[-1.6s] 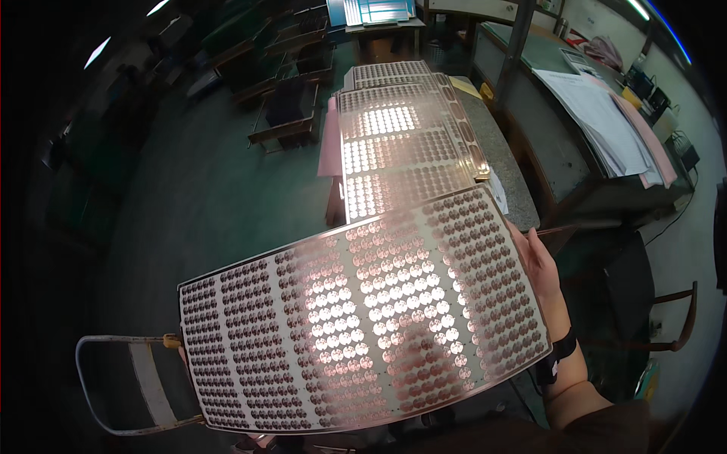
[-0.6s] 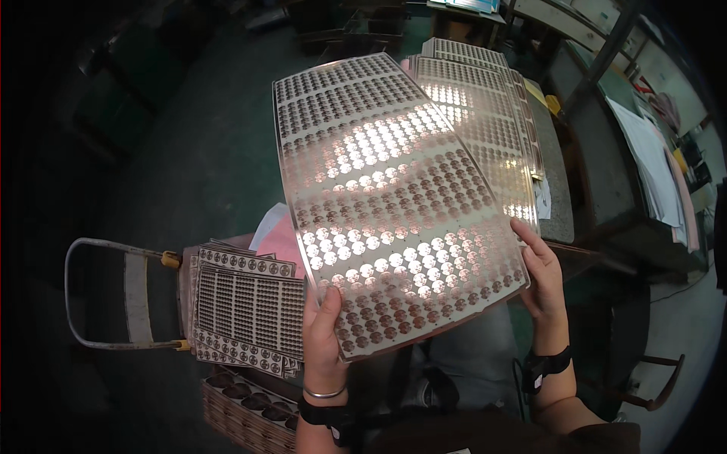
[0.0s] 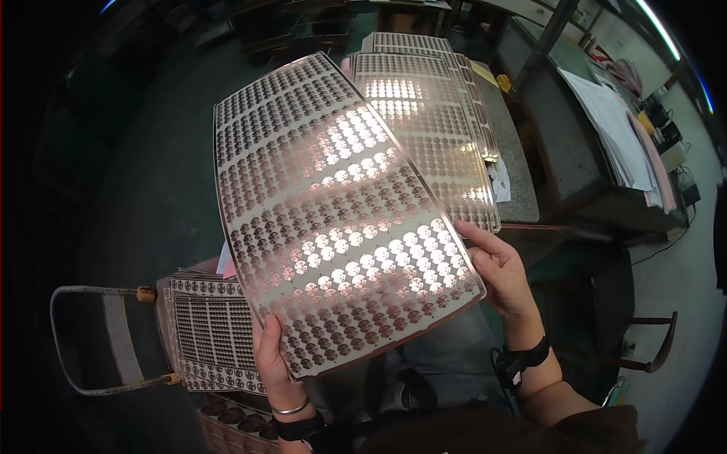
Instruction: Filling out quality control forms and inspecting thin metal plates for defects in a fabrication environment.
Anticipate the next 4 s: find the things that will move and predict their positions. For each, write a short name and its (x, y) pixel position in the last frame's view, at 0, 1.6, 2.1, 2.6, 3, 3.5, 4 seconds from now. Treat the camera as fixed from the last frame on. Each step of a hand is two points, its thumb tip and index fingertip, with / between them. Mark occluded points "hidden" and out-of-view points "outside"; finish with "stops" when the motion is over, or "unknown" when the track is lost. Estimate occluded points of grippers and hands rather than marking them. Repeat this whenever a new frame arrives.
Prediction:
thin copper-patterned metal plate: (335, 216) (411, 176) (384, 234) (379, 243) (370, 241) (353, 254) (384, 267)
left hand: (266, 315)/(267, 284) (241, 308)/(238, 296) (214, 327)/(215, 311) (203, 331)/(207, 319) (192, 331)/(197, 322) (205, 354)/(192, 336) (191, 333)/(198, 305)
right hand: (474, 258)/(456, 227) (498, 232)/(483, 198) (566, 215)/(553, 186) (578, 218)/(532, 193) (566, 217)/(517, 196) (528, 244)/(513, 221) (550, 232)/(543, 208)

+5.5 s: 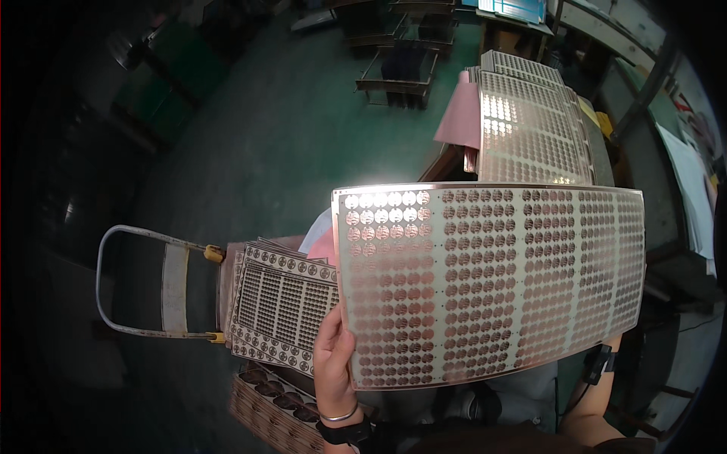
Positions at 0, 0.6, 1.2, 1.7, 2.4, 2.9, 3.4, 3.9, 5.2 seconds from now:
thin copper-patterned metal plate: (500, 284) (476, 270) (475, 275) (390, 252) (302, 311) stops
thin copper-patterned metal plate: (530, 138) (530, 138) (530, 138) (530, 138) (530, 138) (538, 173) (555, 193) (544, 196) (538, 257)
left hand: (346, 329)/(347, 299) (288, 320)/(281, 304) (315, 341)/(295, 313) (280, 340)/(295, 332) (290, 341)/(291, 339) (465, 230)/(465, 219) (472, 255)/(468, 226) (421, 299)/(422, 274) (313, 314)/(303, 294)
right hand: (610, 272)/(604, 249) (632, 260)/(614, 246) (614, 250)/(596, 235) (528, 264)/(511, 237) (569, 244)/(563, 226) (570, 261)/(585, 238) (601, 257)/(598, 238) (579, 266)/(566, 246) (630, 270)/(616, 256)

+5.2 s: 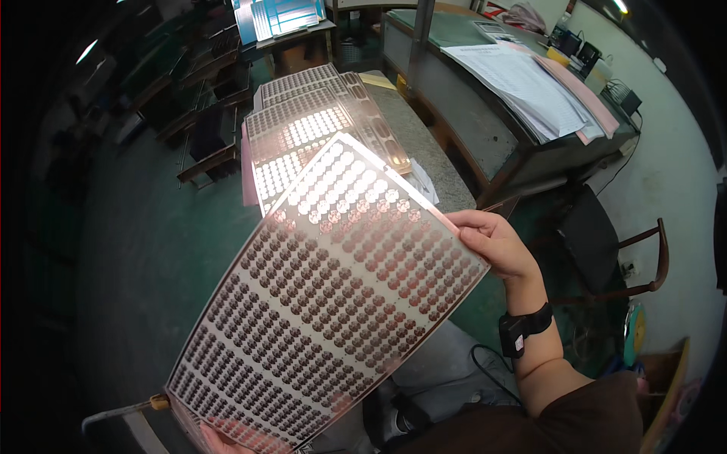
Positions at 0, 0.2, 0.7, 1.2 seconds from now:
thin copper-patterned metal plate: (324, 301) (379, 307) (288, 351) (241, 281)
left hand: (219, 426)/(209, 412) (191, 447)/(178, 434) (190, 426)/(183, 399) (245, 383)/(238, 352)
right hand: (465, 229)/(442, 223) (464, 214)/(453, 204) (429, 232)/(406, 229) (403, 254)/(379, 248)

